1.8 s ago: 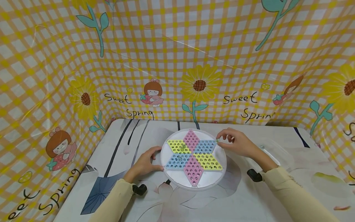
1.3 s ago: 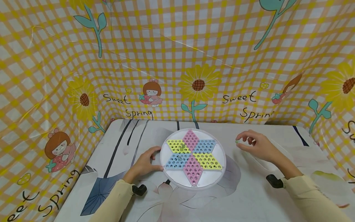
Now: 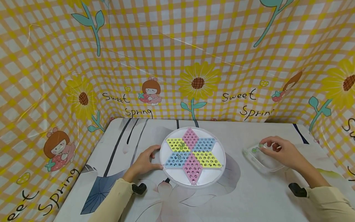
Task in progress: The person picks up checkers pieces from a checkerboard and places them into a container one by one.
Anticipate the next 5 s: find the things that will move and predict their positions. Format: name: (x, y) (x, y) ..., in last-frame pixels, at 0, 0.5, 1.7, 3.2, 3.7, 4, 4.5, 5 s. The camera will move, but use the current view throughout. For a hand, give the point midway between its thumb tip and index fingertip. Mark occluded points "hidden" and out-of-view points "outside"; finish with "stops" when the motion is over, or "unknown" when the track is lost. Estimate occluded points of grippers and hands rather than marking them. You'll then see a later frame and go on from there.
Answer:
right hand: (268, 146) (267, 147) (265, 141) (221, 130) (209, 132) (201, 134) (194, 140) (193, 143)

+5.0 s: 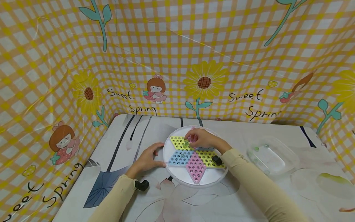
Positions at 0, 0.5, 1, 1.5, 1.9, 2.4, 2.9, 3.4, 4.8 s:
green glass marble: (186, 144) (187, 143) (187, 143) (187, 140) (188, 138) (189, 138) (197, 136) (214, 135) (262, 142)
right hand: (197, 142) (197, 144) (197, 144) (197, 140) (197, 139) (198, 139) (205, 137) (223, 136) (270, 143)

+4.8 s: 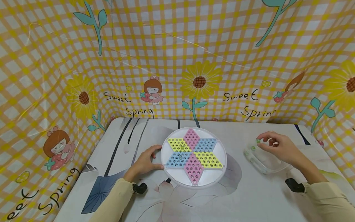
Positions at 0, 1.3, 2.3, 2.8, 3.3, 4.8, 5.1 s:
green glass marble: (258, 141) (259, 146) (260, 155) (261, 160) stops
right hand: (266, 142) (266, 146) (263, 144) (264, 144) (262, 140) (225, 131) (215, 133)

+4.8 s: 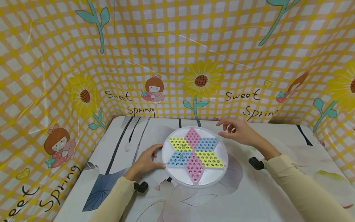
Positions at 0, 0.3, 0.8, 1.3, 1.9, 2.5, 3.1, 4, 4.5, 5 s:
yellow-green glass marble: (183, 147) (183, 147) (183, 147) (183, 147) (183, 147) (184, 147) (184, 147) (185, 142) (188, 141) (199, 136)
right hand: (227, 131) (217, 132) (204, 137) (194, 142) (193, 147) (193, 148) (193, 148) (194, 144) (198, 142) (209, 138)

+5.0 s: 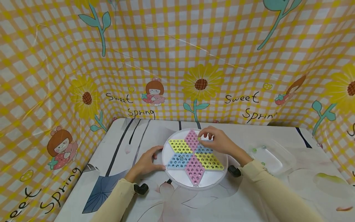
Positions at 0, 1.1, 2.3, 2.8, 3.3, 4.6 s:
yellow-green glass marble: (199, 138) (243, 141) (267, 151) (267, 151) (260, 160) (260, 160)
right hand: (208, 140) (250, 143) (274, 151) (274, 151) (275, 149) (266, 138)

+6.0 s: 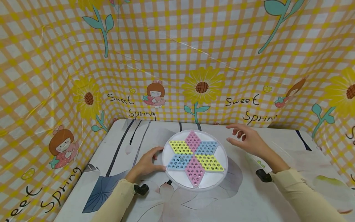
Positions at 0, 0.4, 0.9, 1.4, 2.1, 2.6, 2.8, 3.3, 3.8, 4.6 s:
right hand: (235, 134) (222, 134) (208, 136) (200, 140) (192, 147) (189, 153) (188, 156) (190, 159) (191, 160) (190, 155)

